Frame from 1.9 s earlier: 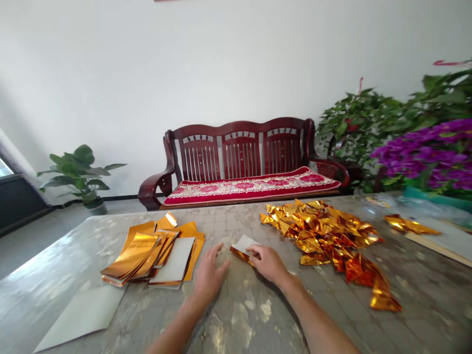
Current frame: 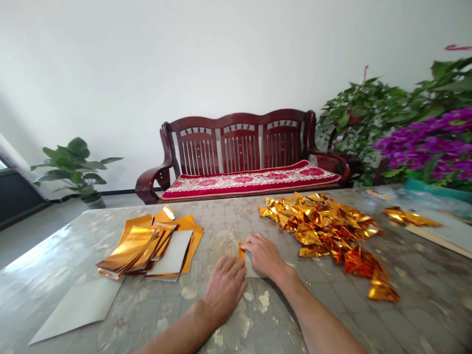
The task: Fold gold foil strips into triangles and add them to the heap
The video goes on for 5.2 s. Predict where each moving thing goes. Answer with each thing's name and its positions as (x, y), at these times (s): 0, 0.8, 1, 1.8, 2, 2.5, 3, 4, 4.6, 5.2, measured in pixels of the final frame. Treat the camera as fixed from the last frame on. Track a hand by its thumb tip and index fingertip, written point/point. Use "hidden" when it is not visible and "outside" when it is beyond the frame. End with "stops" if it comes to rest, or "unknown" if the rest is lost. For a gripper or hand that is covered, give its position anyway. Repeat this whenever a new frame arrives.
gold foil sheet with white backing: (245, 260) (237, 254) (236, 254) (236, 254) (236, 255) (236, 255) (235, 255) (233, 254) (234, 249) (235, 248)
left hand: (245, 280)/(248, 271) (225, 254)/(230, 251) (224, 254)/(229, 250) (220, 256)/(229, 251) (220, 256)/(228, 252) (221, 256)/(229, 250) (225, 255)/(229, 253) (230, 271)/(231, 252) (228, 252)/(230, 252) (223, 248)/(222, 252)
right hand: (250, 250)/(242, 251) (256, 251)/(246, 252) (252, 251)/(243, 250) (251, 250)/(244, 250) (250, 251)/(244, 250) (250, 250)/(244, 250) (243, 269)/(242, 263) (244, 260)/(246, 262) (241, 253)/(241, 251) (246, 244)/(246, 249)

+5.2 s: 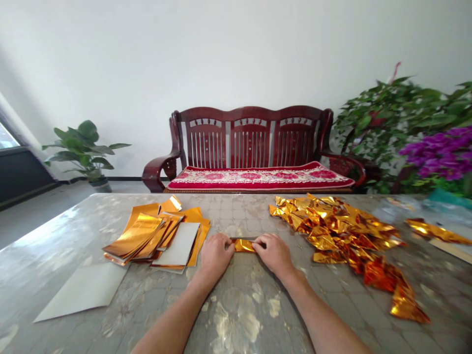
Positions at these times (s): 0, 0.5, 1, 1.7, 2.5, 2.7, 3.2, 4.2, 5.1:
left hand: (231, 244)/(230, 248) (233, 240)/(230, 247) (230, 244)/(229, 247) (229, 243)/(228, 246) (239, 246)/(241, 248) (240, 250)/(247, 251) (256, 271)/(253, 249) (236, 257)/(245, 257) (236, 255)/(236, 259)
right hand: (255, 243)/(255, 247) (255, 243)/(255, 248) (257, 241)/(257, 246) (257, 242)/(257, 245) (256, 242)/(258, 244) (257, 241)/(258, 242) (253, 240)/(258, 227) (248, 254)/(247, 256) (246, 255)/(246, 254)

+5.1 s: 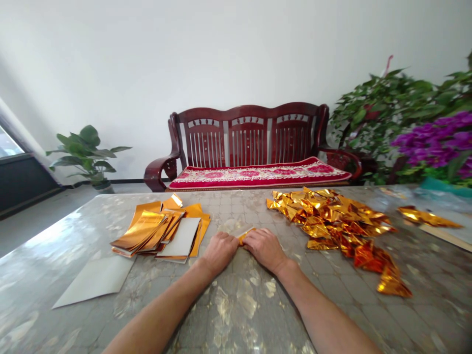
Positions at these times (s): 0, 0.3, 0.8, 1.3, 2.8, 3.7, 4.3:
right hand: (244, 245)/(244, 244) (245, 239)/(245, 241) (244, 240)/(245, 242) (245, 236)/(245, 240) (243, 236)/(245, 240) (242, 238)/(244, 240) (245, 236)/(245, 231)

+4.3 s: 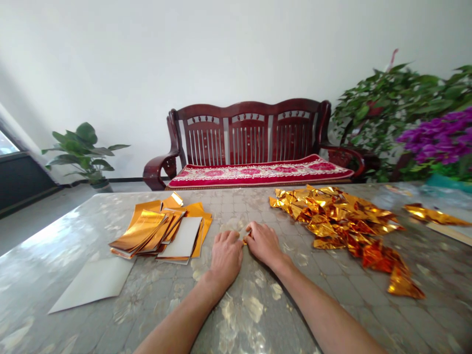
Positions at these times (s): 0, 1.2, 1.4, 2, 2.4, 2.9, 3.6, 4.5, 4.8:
gold foil sheet with white backing: (244, 240) (251, 240) (252, 242) (253, 243) (252, 244) (251, 246) (251, 249) (242, 240) (241, 240)
left hand: (240, 247)/(245, 248) (251, 252)/(250, 249) (252, 254)/(251, 251) (253, 255)/(254, 246) (252, 254)/(253, 244) (253, 255)/(253, 246) (252, 255)/(252, 245) (238, 251)/(239, 252) (237, 250)/(239, 251)
right hand: (248, 235)/(248, 231) (255, 230)/(256, 231) (255, 230)/(256, 231) (254, 234)/(254, 232) (255, 236)/(252, 234) (252, 236)/(249, 237) (251, 239)/(251, 243) stops

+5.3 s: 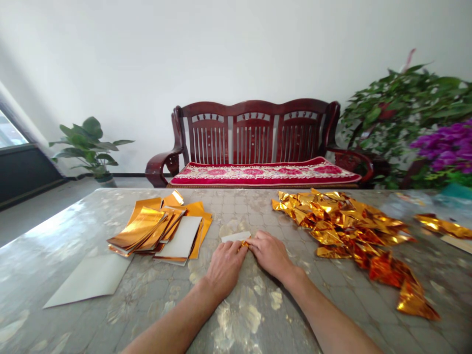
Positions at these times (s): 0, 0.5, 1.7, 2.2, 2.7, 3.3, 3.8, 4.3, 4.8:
right hand: (249, 243)/(248, 249) (257, 240)/(249, 235) (250, 242)/(243, 237) (249, 240)/(247, 242) (248, 240)/(247, 240) (250, 239)/(250, 236) (251, 235)/(250, 238) (258, 230)/(256, 231) (256, 232)/(255, 232)

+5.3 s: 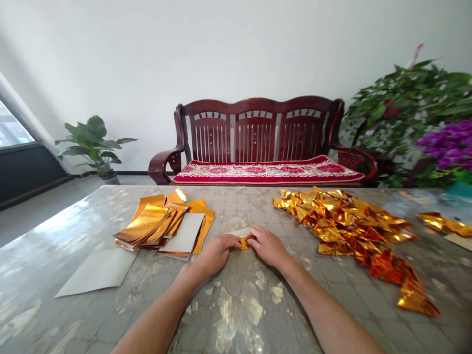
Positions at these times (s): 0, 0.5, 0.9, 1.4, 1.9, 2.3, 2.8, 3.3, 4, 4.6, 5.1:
left hand: (229, 249)/(246, 251) (238, 248)/(241, 251) (233, 241)/(234, 235) (233, 243)/(231, 236) (230, 239)/(233, 240) (233, 239)/(235, 242) (236, 242)/(233, 247) (235, 245)/(231, 242) (240, 240)/(240, 249) (238, 236)/(241, 242) (236, 233)/(239, 237)
right hand: (250, 241)/(248, 242) (250, 240)/(247, 242) (251, 239)/(244, 233) (252, 241)/(243, 227) (250, 238)/(246, 237) (249, 237)/(245, 239) (253, 240)/(252, 245) (250, 241)/(250, 239) (250, 240)/(248, 241) (256, 223)/(249, 223) (250, 230)/(248, 230)

